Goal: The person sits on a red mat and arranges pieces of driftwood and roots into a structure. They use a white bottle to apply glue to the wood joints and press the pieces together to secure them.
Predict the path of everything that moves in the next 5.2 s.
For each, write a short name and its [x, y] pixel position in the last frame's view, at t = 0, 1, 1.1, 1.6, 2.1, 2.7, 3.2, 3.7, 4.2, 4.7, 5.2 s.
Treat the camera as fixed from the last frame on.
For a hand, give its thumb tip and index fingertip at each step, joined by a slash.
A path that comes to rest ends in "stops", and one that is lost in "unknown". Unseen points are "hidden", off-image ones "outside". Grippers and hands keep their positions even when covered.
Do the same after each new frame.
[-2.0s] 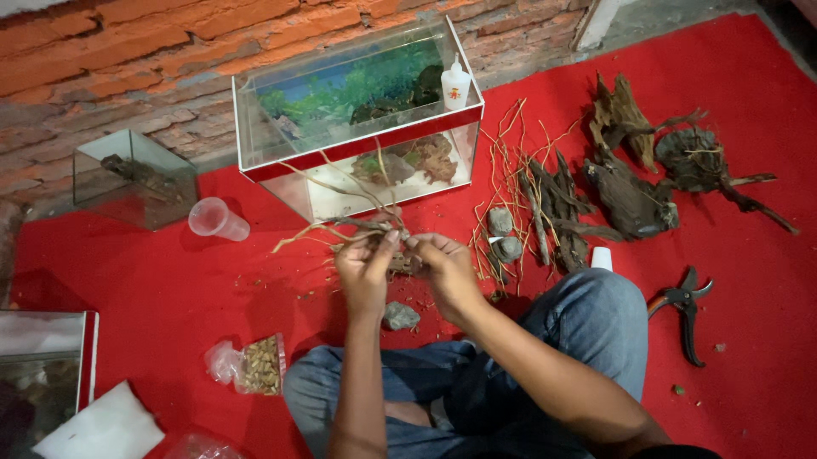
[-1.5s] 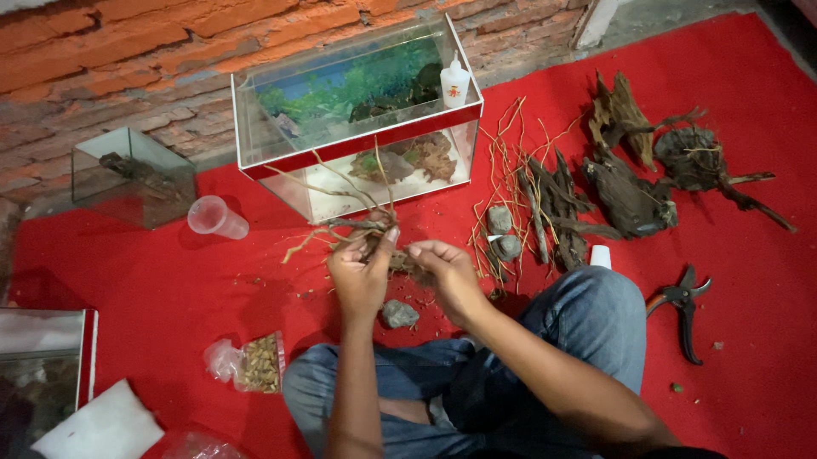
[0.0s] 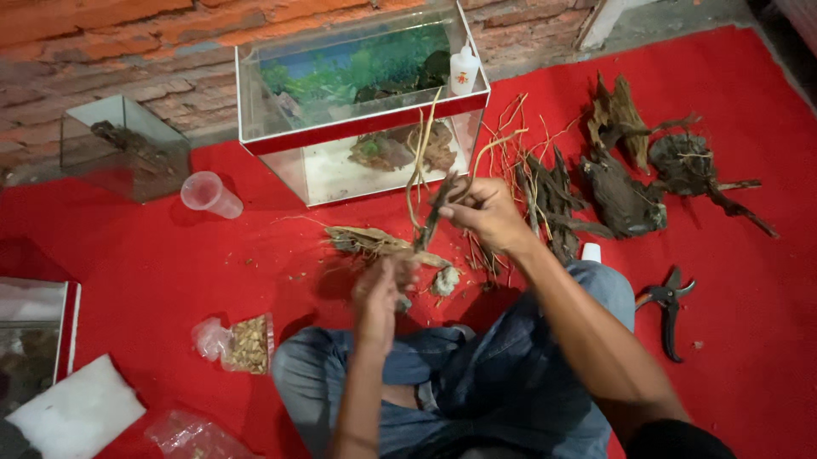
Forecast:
small dark branching root piece: [437, 210] [423, 225] [423, 225] [446, 208] [490, 209] [476, 217] [480, 212] [475, 216] [465, 211] [444, 215] [451, 210]
long tan driftwood with twigs: [380, 242] [380, 242] [380, 242] [380, 242] [380, 242] [387, 241] [391, 241] [389, 234] [380, 252] [390, 274] [390, 268]
left hand: [389, 262]/[403, 253] [427, 259]/[410, 240] [427, 257]/[410, 235] [395, 253]/[382, 230] [418, 293]/[415, 284] [408, 255]/[396, 253] [407, 256]/[391, 256] [407, 258]/[383, 261] [404, 297]/[384, 279] [403, 302]/[392, 276] [391, 303]/[385, 280]
right hand: [441, 208]/[443, 203] [429, 239]/[421, 210] [432, 248]/[424, 221] [440, 224]/[444, 221] [477, 220]/[478, 209] [463, 225]/[463, 216] [471, 223]/[471, 214] [468, 226]/[466, 216] [450, 223]/[450, 211] [428, 231]/[421, 223] [435, 220]/[433, 215]

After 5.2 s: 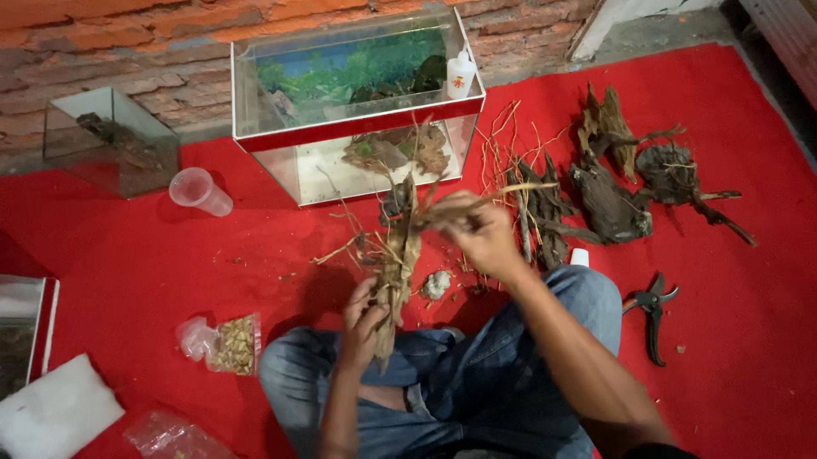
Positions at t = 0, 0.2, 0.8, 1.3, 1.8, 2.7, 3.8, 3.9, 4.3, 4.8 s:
small dark branching root piece: [449, 213] [497, 174] [437, 212] [426, 213] [465, 191] [482, 204] [457, 225] [458, 223] [459, 222] [445, 216]
long tan driftwood with twigs: [397, 265] [393, 268] [390, 280] [383, 279] [374, 282] [360, 247] [339, 222] [331, 221] [334, 228] [329, 234]
left hand: [384, 305]/[379, 282] [378, 308]/[372, 282] [372, 306]/[374, 284] [368, 299]/[366, 277] [359, 308]/[361, 277] [371, 278]/[364, 262] [408, 251]/[351, 232] [408, 246]/[349, 228] [403, 262]/[346, 260] [411, 259]/[343, 257]
right hand: [433, 222]/[431, 217] [473, 191]/[475, 181] [416, 228]/[418, 215] [408, 232]/[406, 220] [443, 201]/[442, 188] [465, 214]/[464, 205] [443, 237]/[441, 227] [449, 239]/[446, 227] [443, 240]/[440, 222] [436, 232]/[438, 215]

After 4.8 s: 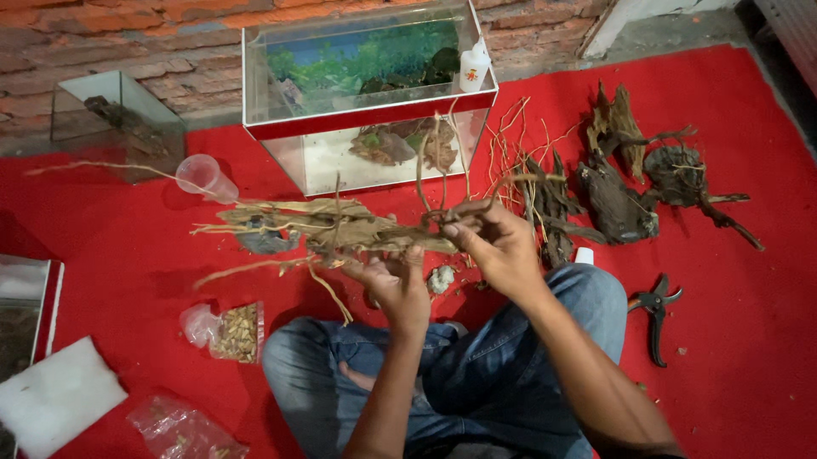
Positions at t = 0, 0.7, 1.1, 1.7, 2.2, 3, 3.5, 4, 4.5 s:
small dark branching root piece: [457, 212] [454, 211] [471, 196] [502, 192] [506, 112] [515, 145] [542, 148] [512, 152] [519, 155]
long tan driftwood with twigs: [340, 226] [335, 227] [345, 225] [390, 249] [421, 285] [406, 303] [385, 290] [329, 260] [306, 261]
left hand: [420, 253]/[352, 250] [423, 251]/[357, 246] [423, 252]/[357, 253] [409, 308]/[379, 264] [394, 355]/[402, 307] [358, 339]/[408, 307] [411, 337]/[396, 278] [395, 253]/[358, 240] [352, 251]/[347, 277]
right hand: [448, 227]/[450, 210] [446, 223]/[451, 212] [461, 213]/[467, 205] [490, 219]/[499, 211] [493, 142]/[498, 126] [494, 163]/[498, 169] [517, 161]/[520, 171] [483, 168]/[492, 173] [512, 185]/[530, 161]

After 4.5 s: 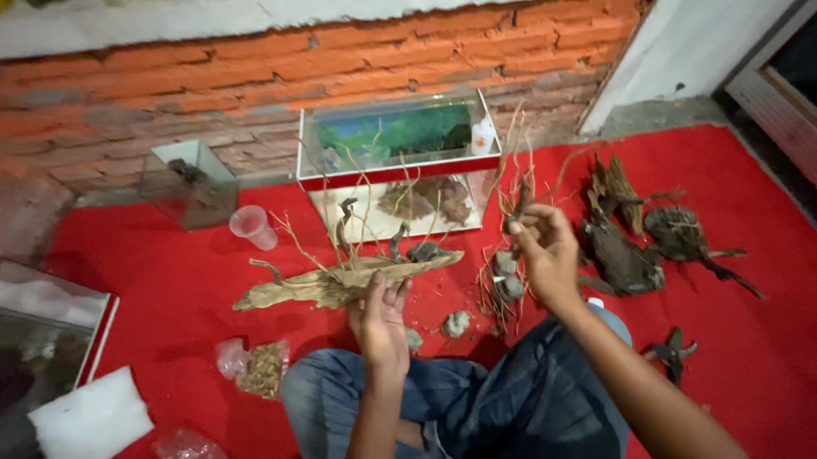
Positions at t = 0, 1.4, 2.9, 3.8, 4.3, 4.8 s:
small dark branching root piece: [518, 201] [500, 166] [432, 230] [416, 229] [412, 229] [408, 229]
long tan driftwood with twigs: [345, 282] [344, 261] [357, 268] stops
left hand: [382, 275]/[377, 297] [367, 264]/[362, 271] [403, 262]/[413, 267] [404, 261]/[417, 265] [399, 264]/[413, 270] [405, 259]/[414, 273]
right hand: [514, 225]/[528, 206] [492, 194]/[500, 181] [413, 250]/[428, 233] [407, 252]/[430, 239] [411, 256]/[418, 251] [409, 257]/[412, 252]

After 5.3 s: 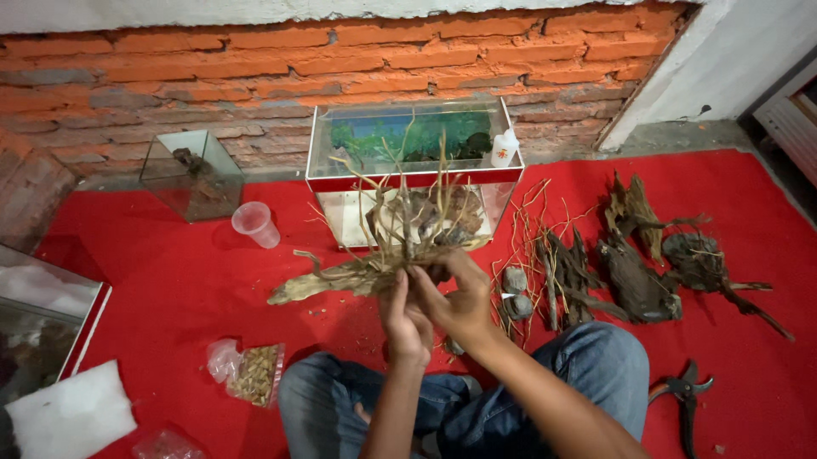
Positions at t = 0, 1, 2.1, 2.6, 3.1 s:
small dark branching root piece: [414, 240] [413, 241] [574, 226] [569, 223] [579, 225]
long tan driftwood with twigs: [368, 272] [361, 281] [349, 298] [346, 300] [347, 305]
left hand: [402, 271]/[410, 261] [383, 277]/[387, 266] [357, 297]/[358, 297] [358, 302]/[356, 300] [353, 311]/[358, 309]
right hand: [411, 266]/[421, 268] [410, 265]/[415, 263] [558, 250]/[565, 243] [556, 250]/[566, 243] [563, 248]/[572, 241]

